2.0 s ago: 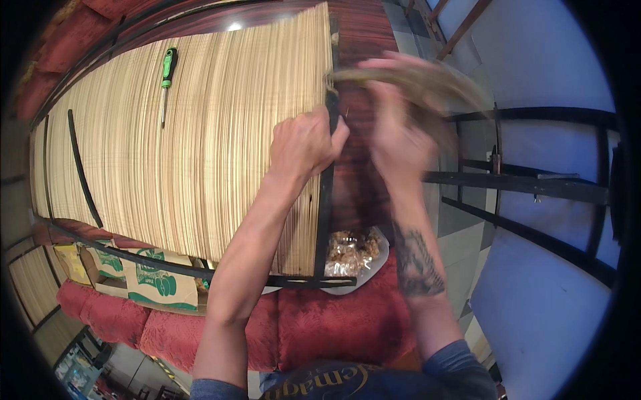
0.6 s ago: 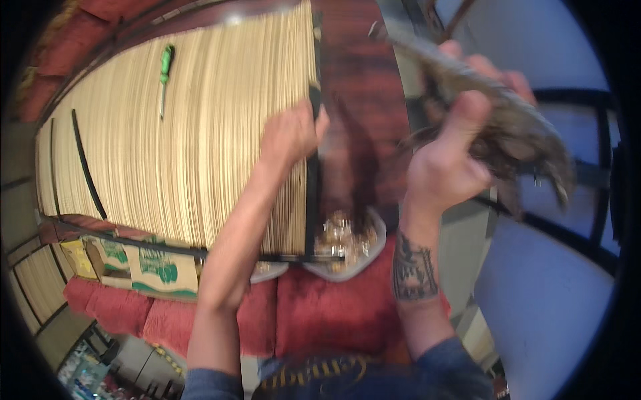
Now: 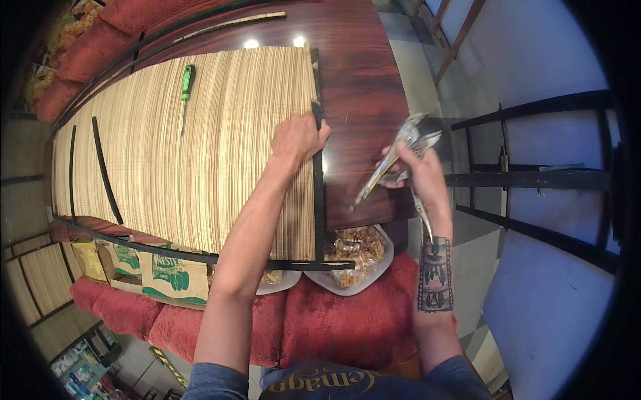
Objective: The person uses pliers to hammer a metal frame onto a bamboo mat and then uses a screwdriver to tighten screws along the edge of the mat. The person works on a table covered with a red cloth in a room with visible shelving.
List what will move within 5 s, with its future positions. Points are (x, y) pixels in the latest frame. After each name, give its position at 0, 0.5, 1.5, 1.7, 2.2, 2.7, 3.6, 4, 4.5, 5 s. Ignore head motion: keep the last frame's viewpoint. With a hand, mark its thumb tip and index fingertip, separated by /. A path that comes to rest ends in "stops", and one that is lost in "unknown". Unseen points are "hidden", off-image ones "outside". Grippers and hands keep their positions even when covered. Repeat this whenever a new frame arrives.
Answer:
metal locking pliers: (399, 162) (367, 166) stops
bamboo mat with black frame: (192, 155) (191, 151) (239, 154) (255, 159) (283, 167) (295, 178) (279, 173) (226, 158) (209, 184) (232, 196)
left hand: (326, 122)/(307, 129) (325, 146)/(303, 139) (308, 140)/(287, 144) (302, 207)/(280, 224) (305, 222)/(284, 235) (307, 224)/(287, 235) (303, 235)/(292, 244) (317, 227)/(311, 224) (301, 214)/(304, 191) (336, 212)/(328, 166)
right hand: (400, 139)/(394, 143) (361, 150)/(374, 149) (325, 287)/(331, 281) (323, 290)/(327, 280) (319, 287)/(325, 269) (324, 296)/(329, 260) (320, 259)/(303, 262) (335, 254)/(332, 235) (338, 228)/(359, 228) (340, 228)/(358, 234)

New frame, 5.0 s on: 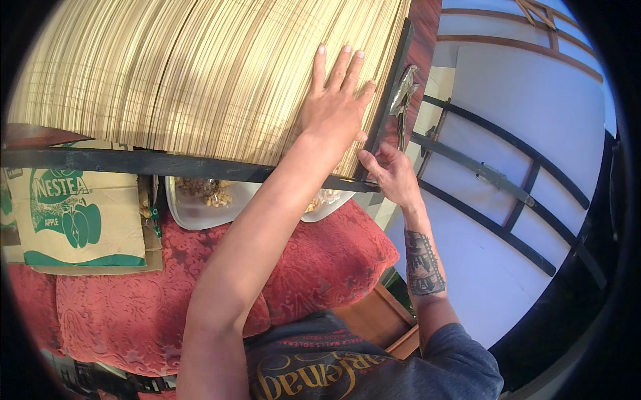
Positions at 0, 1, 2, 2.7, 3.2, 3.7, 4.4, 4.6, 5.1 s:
bamboo mat with black frame: (190, 70) (188, 79) (180, 10) outside outside outside outside stops
left hand: (359, 135)/(372, 84) (351, 132)/(375, 88) (352, 139)/(368, 92) (367, 127)/(365, 127) (365, 124)/(368, 126) (214, 292)/(224, 264) (167, 265)/(170, 237) (164, 267)/(161, 240) (254, 272)/(270, 243)
right hand: (361, 154)/(368, 164) (355, 160)/(357, 166) (351, 156)/(362, 151) (343, 159)/(361, 155) (344, 156)/(359, 153) (322, 137)/(338, 134) (260, 254)/(252, 232) (256, 260)/(244, 230) (319, 243)/(330, 220)

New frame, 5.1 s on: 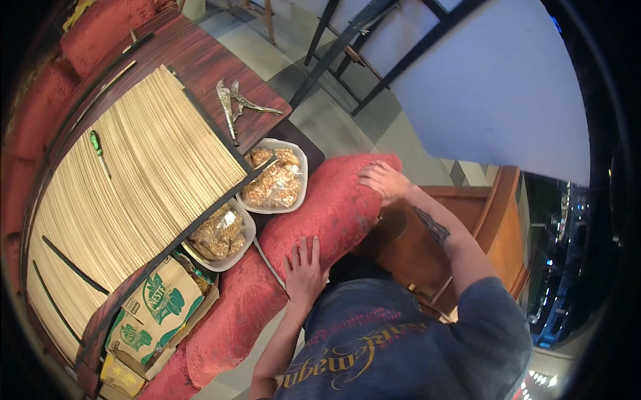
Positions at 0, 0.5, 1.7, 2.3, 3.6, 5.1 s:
green-handled screwdriver: (99, 152) (99, 152) (99, 152) (99, 152) (99, 152) (302, 136)
bamboo mat with black frame: (120, 195) (120, 195) (120, 195) (120, 195) (120, 195) (155, 218)
left hand: (329, 270)/(315, 241) (326, 280)/(316, 246) (331, 264)/(307, 239) (297, 275)/(293, 274) (252, 167)/(237, 168) (244, 176)/(238, 178)
right hand: (375, 204)/(358, 182) (375, 206)/(361, 189) (373, 198)/(358, 176) (387, 214)/(345, 198) (256, 96)/(258, 96) (286, 138)/(285, 148)

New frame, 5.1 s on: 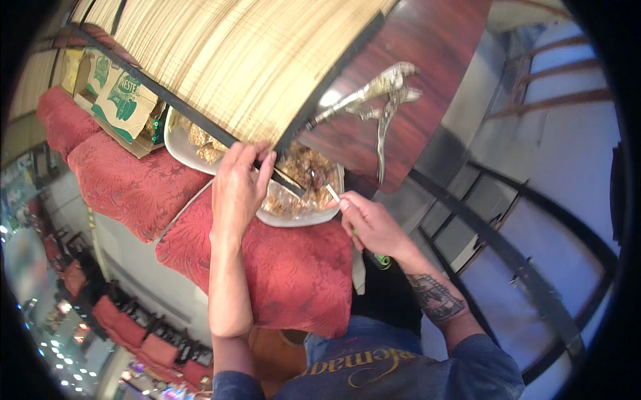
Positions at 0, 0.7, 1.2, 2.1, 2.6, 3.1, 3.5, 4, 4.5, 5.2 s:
green-handled screwdriver: (353, 222) (311, 179) (303, 178) (297, 166) (297, 165) (298, 162) (302, 167) (311, 161) (357, 226) (440, 133)
bamboo mat with black frame: (210, 45) (202, 50) (200, 54) (206, 61) (218, 56) (222, 46) (225, 41) (228, 53) (234, 55) (224, 42)
left hand: (266, 157)/(262, 148) (259, 144)/(261, 134) (264, 169)/(265, 140) (273, 156)/(266, 138) (271, 153)/(266, 135) (273, 151)/(268, 134) (278, 154)/(271, 135) (284, 150)/(277, 133) (285, 150)/(276, 140) (290, 151)/(283, 130)
right hand: (340, 206)/(329, 202) (313, 184)/(299, 167) (306, 186)/(295, 167) (314, 185)/(299, 160) (308, 174)/(292, 157) (306, 175)/(295, 155) (316, 185)/(308, 163) (322, 173)/(309, 154) (353, 234)/(350, 215) (422, 130)/(429, 130)

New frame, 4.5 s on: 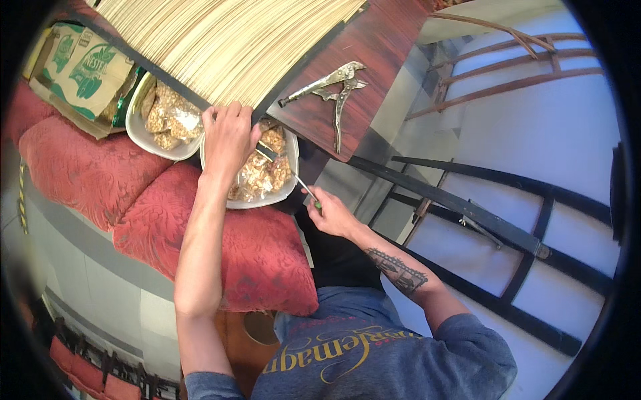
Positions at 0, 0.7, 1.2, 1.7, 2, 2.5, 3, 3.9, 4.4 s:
metal locking pliers: (332, 94) (332, 94) (332, 94) (332, 94) (332, 94) (367, 36) (389, 21) stops
green-handled screwdriver: (314, 198) (382, 113) (358, 87) (384, 56) (372, 33) (380, 23) (391, 12) (359, 42) (370, 23)
bamboo mat with black frame: (220, 40) (217, 26) outside outside outside outside outside outside outside
left hand: (255, 127)/(248, 117) (261, 126)/(256, 107) (262, 93)/(257, 81) (324, 49)/(307, 33) (322, 35)/(305, 27) (320, 41)/(306, 31) (323, 38)/(306, 31) (326, 33)/(314, 26) (330, 34)/(319, 26)
right hand: (310, 207)/(305, 191) (366, 111)/(371, 112) (345, 96)/(355, 89) (381, 66)/(384, 55) (370, 45)/(377, 36) (371, 34)/(386, 26) (391, 18)/(389, 14) (371, 54)/(364, 51) (383, 32)/(377, 30)

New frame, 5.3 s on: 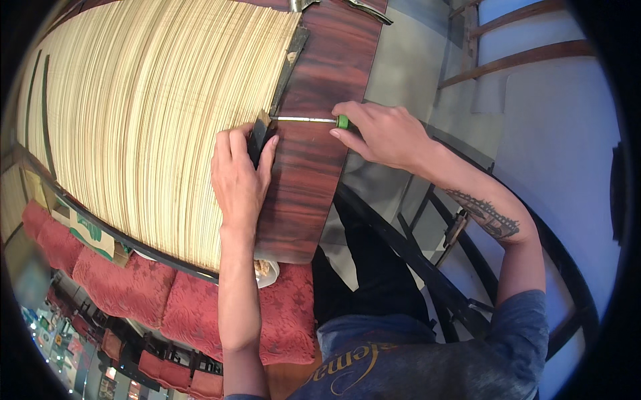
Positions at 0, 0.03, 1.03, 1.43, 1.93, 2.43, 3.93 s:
green-handled screwdriver: (330, 121) (330, 121) (355, 170) (358, 164) (351, 147) (351, 178) (346, 164)
bamboo mat with black frame: (140, 120) (140, 121) (174, 133) (170, 135) (169, 136) (169, 143) (160, 148)
left hand: (268, 138)/(250, 129) (268, 139)/(250, 130) (307, 185)/(297, 175) (305, 184)/(296, 174) (309, 185)/(299, 173) (308, 182)/(298, 174) (311, 178)/(300, 167)
right hand: (342, 132)/(342, 114) (341, 131)/(344, 114) (357, 173)/(372, 176) (359, 170)/(382, 167) (354, 154)/(382, 142) (354, 182)/(381, 193) (348, 167)/(369, 179)

